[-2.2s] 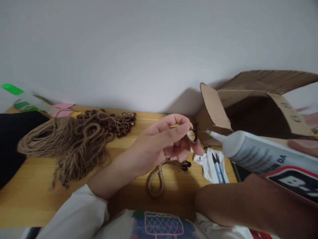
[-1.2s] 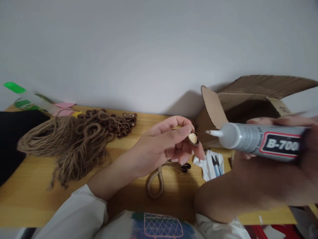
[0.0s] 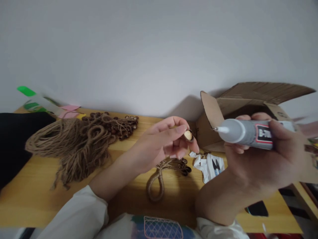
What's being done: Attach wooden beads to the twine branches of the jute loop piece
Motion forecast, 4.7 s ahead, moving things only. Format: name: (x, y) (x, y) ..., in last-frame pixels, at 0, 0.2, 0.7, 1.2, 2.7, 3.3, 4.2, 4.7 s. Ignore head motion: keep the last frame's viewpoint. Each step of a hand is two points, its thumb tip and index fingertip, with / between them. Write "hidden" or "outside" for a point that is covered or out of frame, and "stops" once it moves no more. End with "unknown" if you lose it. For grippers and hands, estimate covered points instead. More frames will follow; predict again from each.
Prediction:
B-7000 glue tube: (258, 134) (262, 136) (236, 133) (217, 140) (192, 153) (179, 143) (171, 137) (173, 137)
small white glue cap: hidden hidden (149, 138) (149, 138) (149, 138) (139, 124) (112, 141) (108, 143)
brown wooden bead with pale centre: (189, 135) (163, 130) (131, 160) stops
left hand: (193, 124)/(187, 132) (166, 123)/(162, 128) (134, 161)/(133, 158) (135, 160)/(136, 155) (142, 147)/(142, 143) (141, 126)/(140, 126) (115, 142)/(114, 138) (112, 140)/(109, 144)
right hand: (277, 122)/(264, 123) (278, 123)/(266, 122) (249, 117)/(236, 123) (228, 130)/(215, 130) (196, 145)/(190, 145) (185, 132)/(179, 132) (177, 122)/(171, 122) (180, 121)/(171, 122)

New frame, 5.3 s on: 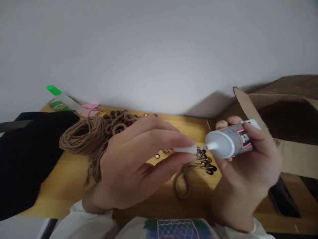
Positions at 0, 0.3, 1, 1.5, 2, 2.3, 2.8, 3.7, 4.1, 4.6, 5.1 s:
B-7000 glue tube: (237, 140) (237, 140) (241, 140) (244, 142) (245, 143) (245, 142) (248, 142) (189, 124) (184, 127) (187, 131) (171, 151)
small white glue cap: (186, 149) (186, 150) (186, 149) (186, 148) (186, 148) (184, 145) (184, 143) hidden hidden hidden hidden
left hand: (193, 149)/(196, 149) (194, 152)/(193, 147) (192, 146)/(194, 147) (191, 144)/(199, 147) (194, 145)/(197, 146) (201, 154)/(204, 139) (203, 160)/(203, 137) (182, 130)/(183, 122) (178, 130)/(179, 126) (184, 135)/(181, 132) (168, 157)/(167, 149)
right hand: (244, 121)/(236, 122) (247, 123)/(236, 122) (253, 124)/(242, 123) (257, 125)/(250, 124) (259, 125)/(251, 125) (261, 124)/(253, 126) (262, 124)/(253, 125) (217, 126)/(207, 126) (213, 139)/(206, 139) (214, 140)/(209, 140) (194, 156)/(194, 146)

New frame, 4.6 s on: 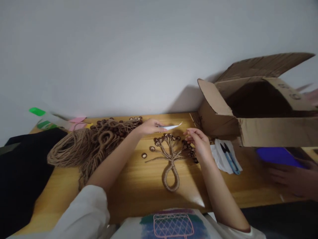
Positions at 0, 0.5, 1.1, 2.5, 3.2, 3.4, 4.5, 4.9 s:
B-7000 glue tube: (169, 127) (148, 146) (140, 155) (145, 155) (148, 155) stops
left hand: (166, 131)/(165, 129) (145, 152)/(147, 146) (134, 162)/(138, 151) (134, 168)/(141, 153) (132, 174)/(144, 152) (132, 173)/(144, 151) (134, 165)/(144, 154) (134, 166)/(145, 154)
right hand: (188, 130)/(187, 131) (169, 147)/(167, 138) (167, 152)/(164, 138) (174, 148)/(169, 136) (176, 146)/(172, 135) (177, 147)/(172, 135) (179, 149)/(173, 138) (180, 149)/(173, 138)

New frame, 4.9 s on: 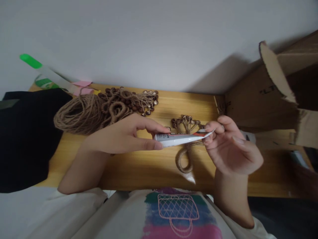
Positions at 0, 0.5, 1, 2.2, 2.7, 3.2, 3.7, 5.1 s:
B-7000 glue tube: (180, 139) (180, 139) (187, 124) (197, 103) (197, 102) (197, 100) (199, 102) (195, 106)
left hand: (163, 147)/(173, 135) (164, 147)/(173, 135) (166, 132)/(174, 118) (186, 107)/(190, 94) (176, 109)/(177, 101) (191, 103)/(194, 95) (194, 105)/(198, 96) (158, 139)/(162, 134)
right hand: (234, 137)/(226, 121) (233, 135)/(224, 121) (257, 136)/(242, 116) (241, 128)/(235, 127) (231, 128)/(224, 130) (239, 128)/(230, 130) (240, 129)/(231, 131) (218, 129)/(217, 134)

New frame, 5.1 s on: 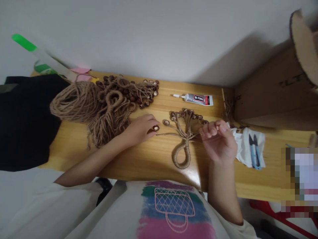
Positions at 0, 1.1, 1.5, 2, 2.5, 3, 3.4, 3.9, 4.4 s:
brown wooden bead with pale centre: (156, 128) (178, 137) (193, 147) (207, 158) (210, 157) (209, 155) (160, 122) (153, 141) (153, 143)
left hand: (155, 132)/(159, 127) (176, 140)/(180, 136) (192, 152)/(193, 144) (209, 164)/(201, 151) (207, 166)/(205, 152) (205, 159)/(210, 152) (158, 127)/(157, 119) (155, 145)/(155, 142) (156, 147)/(157, 143)
right hand: (219, 125)/(218, 130) (220, 125)/(217, 129) (199, 151)/(199, 136) (209, 154)/(199, 138) (213, 150)/(201, 138) (210, 148)/(200, 136) (204, 130)/(201, 129) (166, 149)/(162, 133) (163, 150)/(160, 136)

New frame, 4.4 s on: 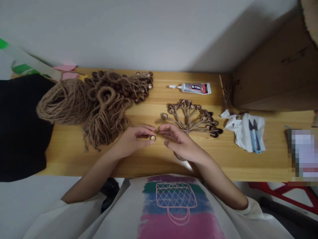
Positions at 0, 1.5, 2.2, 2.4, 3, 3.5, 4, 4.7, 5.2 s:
brown wooden bead with pale centre: (153, 138) (164, 116) stops
left hand: (156, 142)/(157, 138) (163, 120)/(166, 114) stops
right hand: (164, 144)/(159, 130) (192, 118)/(189, 111) (174, 125)/(171, 112) (172, 126)/(169, 111) (170, 126)/(166, 110) (173, 124)/(171, 108) (170, 125)/(166, 110) stops

